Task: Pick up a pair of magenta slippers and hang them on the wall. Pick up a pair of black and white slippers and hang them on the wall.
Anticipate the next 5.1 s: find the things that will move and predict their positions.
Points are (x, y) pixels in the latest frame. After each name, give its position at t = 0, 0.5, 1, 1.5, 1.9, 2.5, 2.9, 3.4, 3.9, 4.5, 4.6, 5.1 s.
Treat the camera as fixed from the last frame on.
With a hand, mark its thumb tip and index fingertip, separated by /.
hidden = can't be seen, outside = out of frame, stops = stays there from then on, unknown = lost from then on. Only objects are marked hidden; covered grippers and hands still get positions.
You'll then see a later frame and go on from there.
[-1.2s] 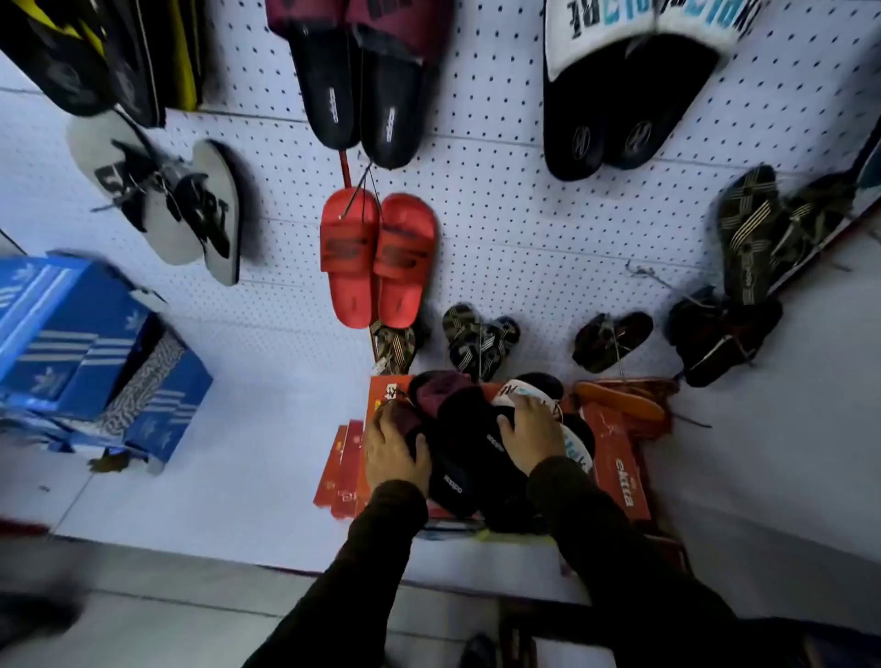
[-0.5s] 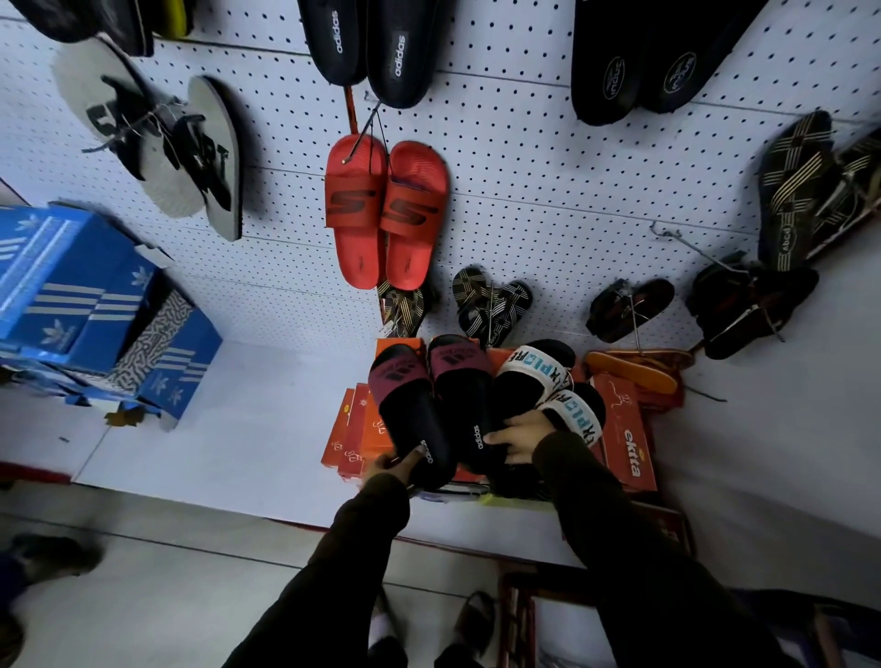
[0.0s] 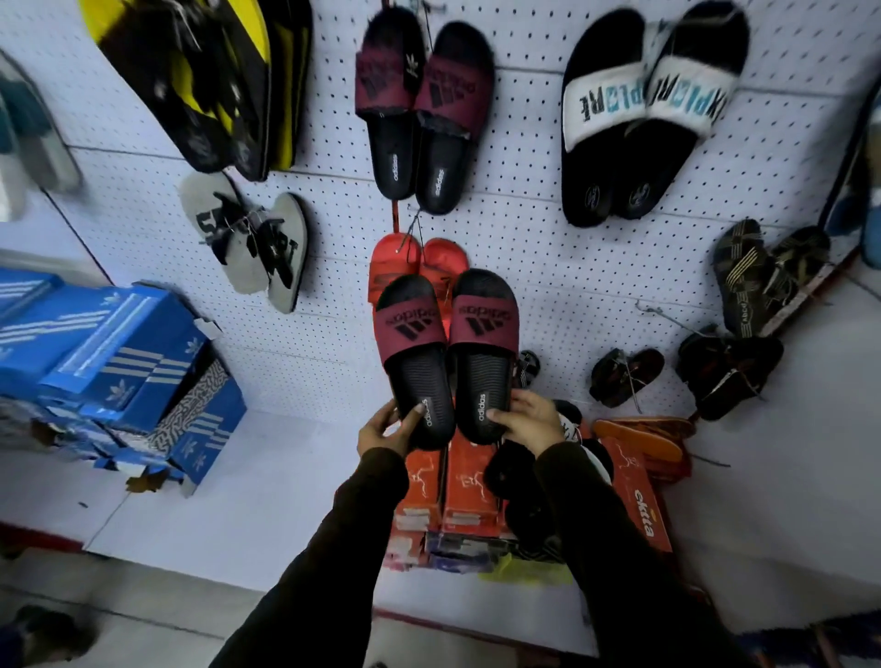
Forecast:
pair of magenta and black slippers: (446, 351) (427, 178) (397, 55) (401, 128) (413, 123) stops
pair of black and white slippers: (540, 479) (540, 479) (540, 479) (540, 479) (545, 471) (551, 461) (555, 461) (558, 459) (583, 356) (700, 161) (724, 117) (682, 131)
left hand: (426, 407)/(407, 402) (392, 259)/(376, 249) (351, 131)/(335, 126) (371, 191)/(355, 190) (405, 286)/(398, 277) (489, 459)/(479, 439) (516, 462)/(494, 448) (519, 476)/(500, 474) (526, 405)/(510, 394) (605, 242)/(584, 226) (622, 207)/(600, 191) (600, 201)/(578, 191)
right hand: (483, 417)/(496, 398) (472, 271)/(494, 247) (455, 161)/(476, 144) (439, 220)/(455, 203) (453, 294)/(469, 282) (540, 496)/(575, 502) (547, 515)/(553, 512) (569, 512)/(575, 508) (604, 420)/(613, 399) (704, 258)/(724, 233) (724, 225)/(748, 201) (707, 207)/(722, 184)

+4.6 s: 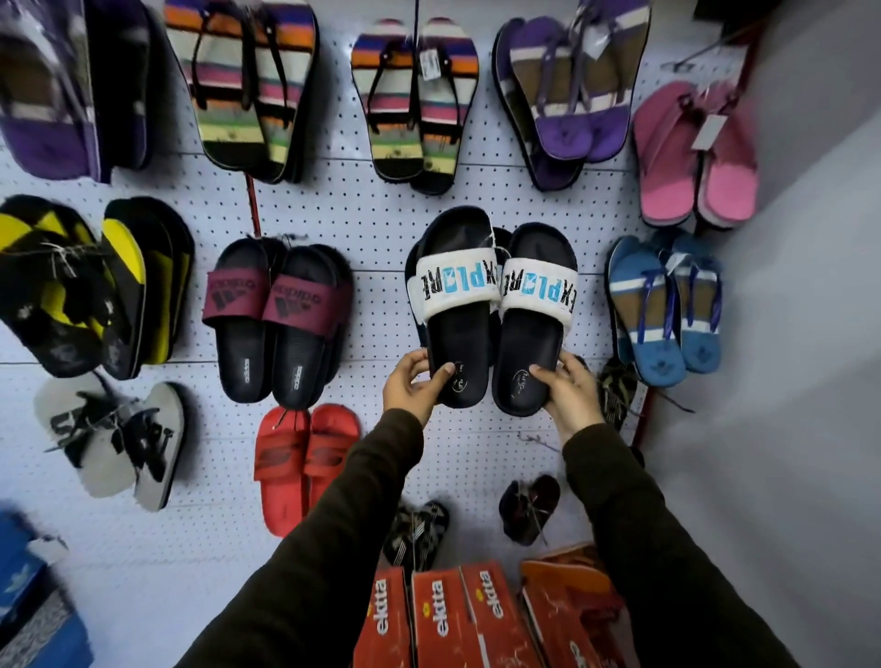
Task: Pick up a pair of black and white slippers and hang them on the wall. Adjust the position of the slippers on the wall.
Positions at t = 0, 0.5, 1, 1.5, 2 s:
pair of black and white slippers: (496, 306) (481, 311) (480, 302) (467, 299) (459, 299)
left hand: (450, 370)/(435, 358) (441, 364)/(424, 357) (464, 318)/(448, 279) (462, 321)/(456, 285) (311, 316)/(294, 279)
right hand: (529, 373)/(546, 352) (521, 359)/(529, 339) (500, 315)/(515, 275) (485, 317)/(494, 280) (358, 322)/(370, 286)

